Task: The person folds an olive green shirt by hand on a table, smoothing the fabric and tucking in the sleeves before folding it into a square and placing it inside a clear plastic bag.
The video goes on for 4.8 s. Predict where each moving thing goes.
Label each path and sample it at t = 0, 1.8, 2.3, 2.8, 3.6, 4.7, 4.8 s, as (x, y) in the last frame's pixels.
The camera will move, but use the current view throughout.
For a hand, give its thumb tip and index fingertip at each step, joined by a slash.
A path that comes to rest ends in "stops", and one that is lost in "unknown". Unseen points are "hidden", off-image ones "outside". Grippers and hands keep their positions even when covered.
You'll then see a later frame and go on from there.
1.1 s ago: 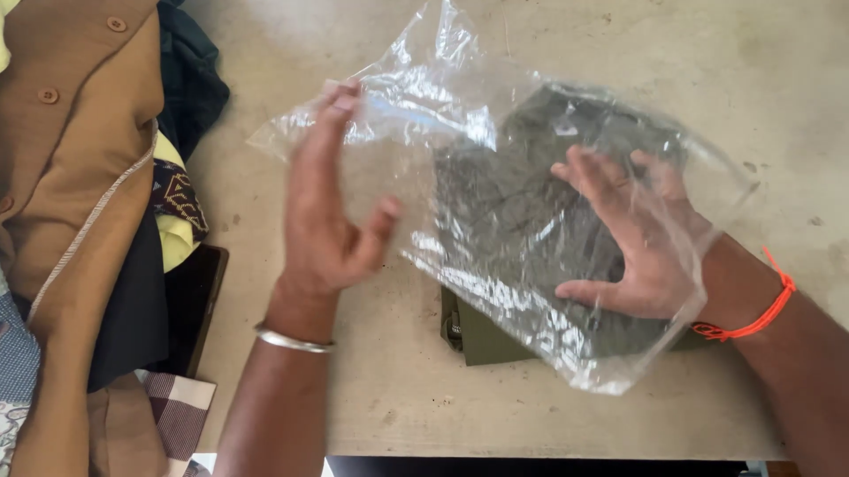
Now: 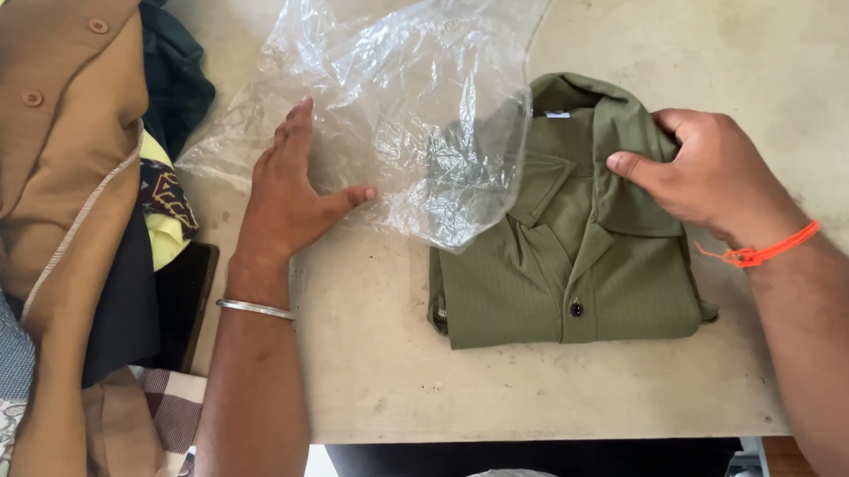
olive green shirt: (564, 219) hidden (693, 223) (696, 236) (639, 228) (623, 215) (614, 214)
clear plastic bag: (385, 113) (402, 154) (410, 157) (414, 157) (427, 167) (416, 173) (416, 171)
left hand: (375, 197)/(302, 101) (367, 239)/(326, 126) (377, 241)/(333, 120) (387, 240)/(319, 103) (393, 269)/(345, 115) (396, 300)/(370, 128) (396, 301)/(371, 128)

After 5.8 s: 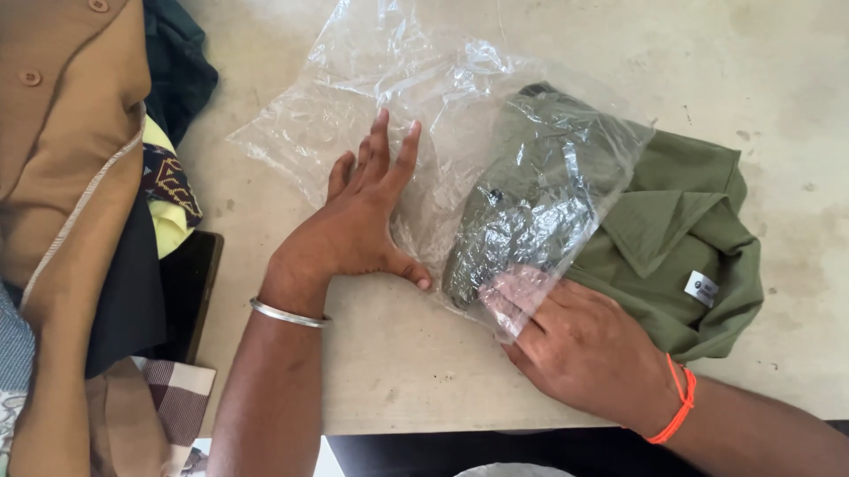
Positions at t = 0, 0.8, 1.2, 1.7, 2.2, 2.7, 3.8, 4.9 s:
olive green shirt: (608, 219) (618, 240) (619, 247) (623, 254) (613, 228) (614, 236) (568, 207) (558, 206)
clear plastic bag: (448, 159) (441, 150) (451, 146) (449, 148) (455, 141) (457, 152) (530, 42) (539, 56)
left hand: (429, 296)/(411, 126) (524, 310)/(526, 184) (517, 286)/(538, 203) (519, 272)/(539, 200) (522, 293)/(555, 220) (493, 346)/(561, 273) (448, 192)/(411, 132) (453, 207)/(399, 113)
right hand: (508, 348)/(492, 298) (667, 172)/(696, 113) (650, 207)/(676, 210) (632, 200)/(635, 189) (633, 162)/(632, 157) (650, 168)/(672, 62) (640, 145)/(623, 141) (648, 136)/(643, 154)

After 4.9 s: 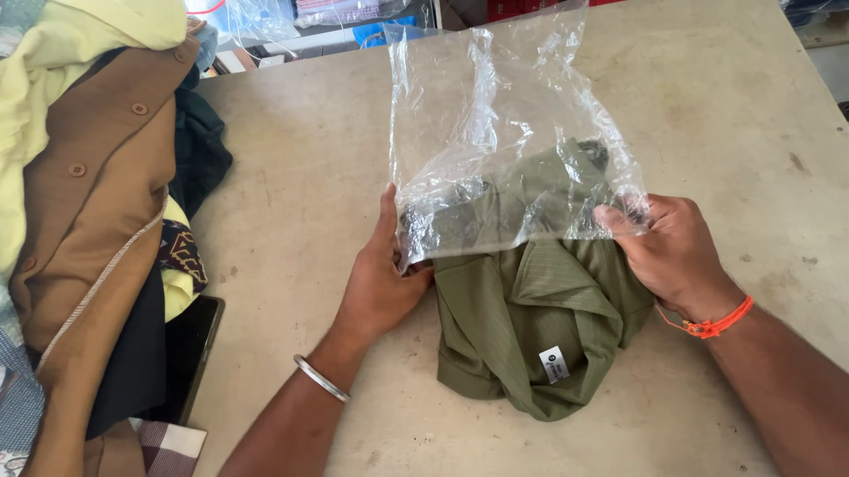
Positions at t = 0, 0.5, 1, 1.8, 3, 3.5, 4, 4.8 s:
olive green shirt: (528, 272) (520, 279) (516, 291) (511, 279) (543, 301) (531, 281) (534, 275) (559, 251)
clear plastic bag: (507, 143) (506, 148) (505, 155) (500, 152) (514, 181) (511, 177) (519, 165) (533, 167)
left hand: (433, 270)/(385, 186) (415, 244)/(381, 188) (419, 249)/(378, 189) (424, 255)/(418, 207) (442, 333)/(403, 244) (425, 297)/(418, 261) (435, 284)/(395, 215) (394, 244)/(349, 144)
right hand: (604, 211)/(602, 226) (597, 232)/(591, 243) (587, 243)/(596, 261) (590, 264)/(577, 253) (611, 298)/(600, 264) (598, 271)/(591, 255) (599, 253)/(584, 237) (704, 199)/(672, 194)

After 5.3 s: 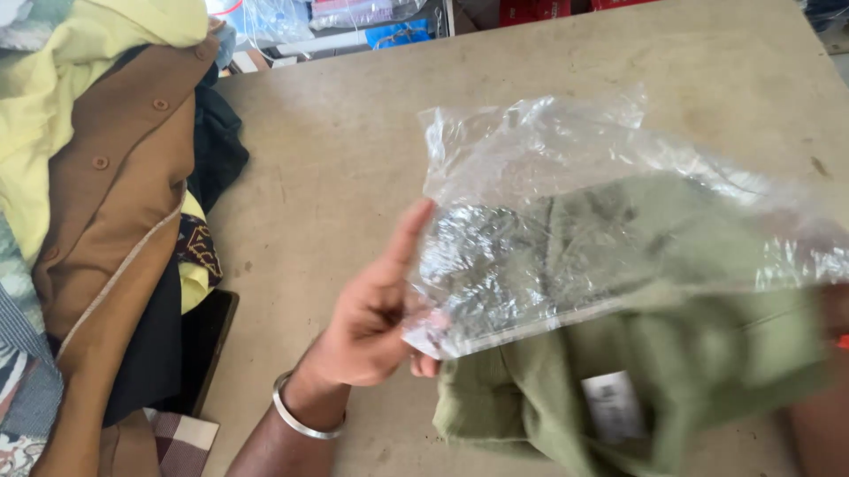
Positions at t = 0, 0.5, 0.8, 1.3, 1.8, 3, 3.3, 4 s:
olive green shirt: (624, 318) (606, 236) (593, 268) (598, 238) (594, 237) (582, 257) (576, 167) (603, 251)
clear plastic bag: (597, 219) (580, 216) (580, 251) (573, 238) (572, 256) (575, 283) (567, 193) (598, 212)
left hand: (443, 303)/(429, 199) (412, 307)/(447, 261) (458, 380)/(497, 314) (526, 392)/(529, 324) (488, 298)/(456, 254) (448, 264)/(451, 259) (398, 235)/(395, 220) (420, 219)/(410, 195)
right hand: (694, 270)/(704, 294) (810, 239)/(830, 281) (756, 264)/(759, 266) (799, 163)/(820, 126) (686, 247)/(745, 272) (690, 224)/(688, 211) (773, 209)/(761, 203) (828, 216)/(827, 200)

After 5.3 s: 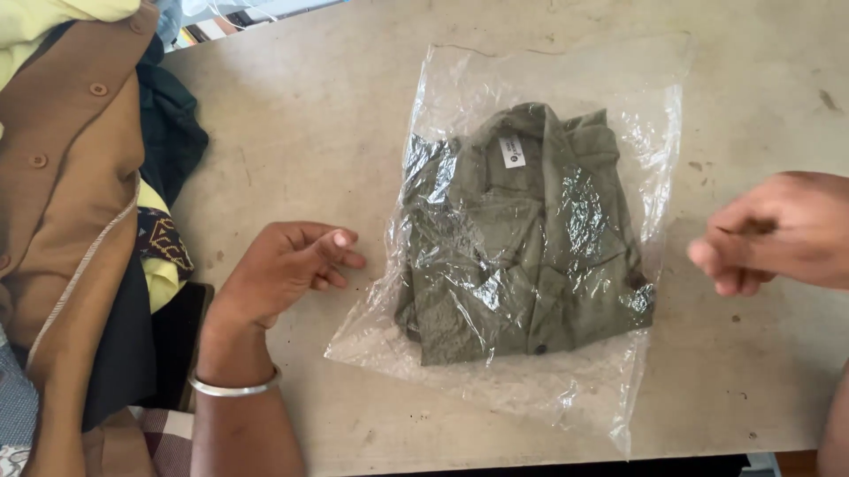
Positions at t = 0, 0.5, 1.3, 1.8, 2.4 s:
olive green shirt: (523, 241) (528, 232) (555, 232) (542, 309) (535, 303)
clear plastic bag: (524, 238) (534, 242) (552, 222) (546, 291) (530, 293)
left hand: (355, 255)/(362, 246) (410, 289)/(415, 257) (422, 249)/(414, 222) (394, 224)/(388, 218) (405, 184)/(377, 146)
right hand: (696, 272)/(706, 276) (629, 214)/(661, 252) (678, 149)/(678, 159) (652, 155)/(660, 102) (712, 125)/(797, 25)

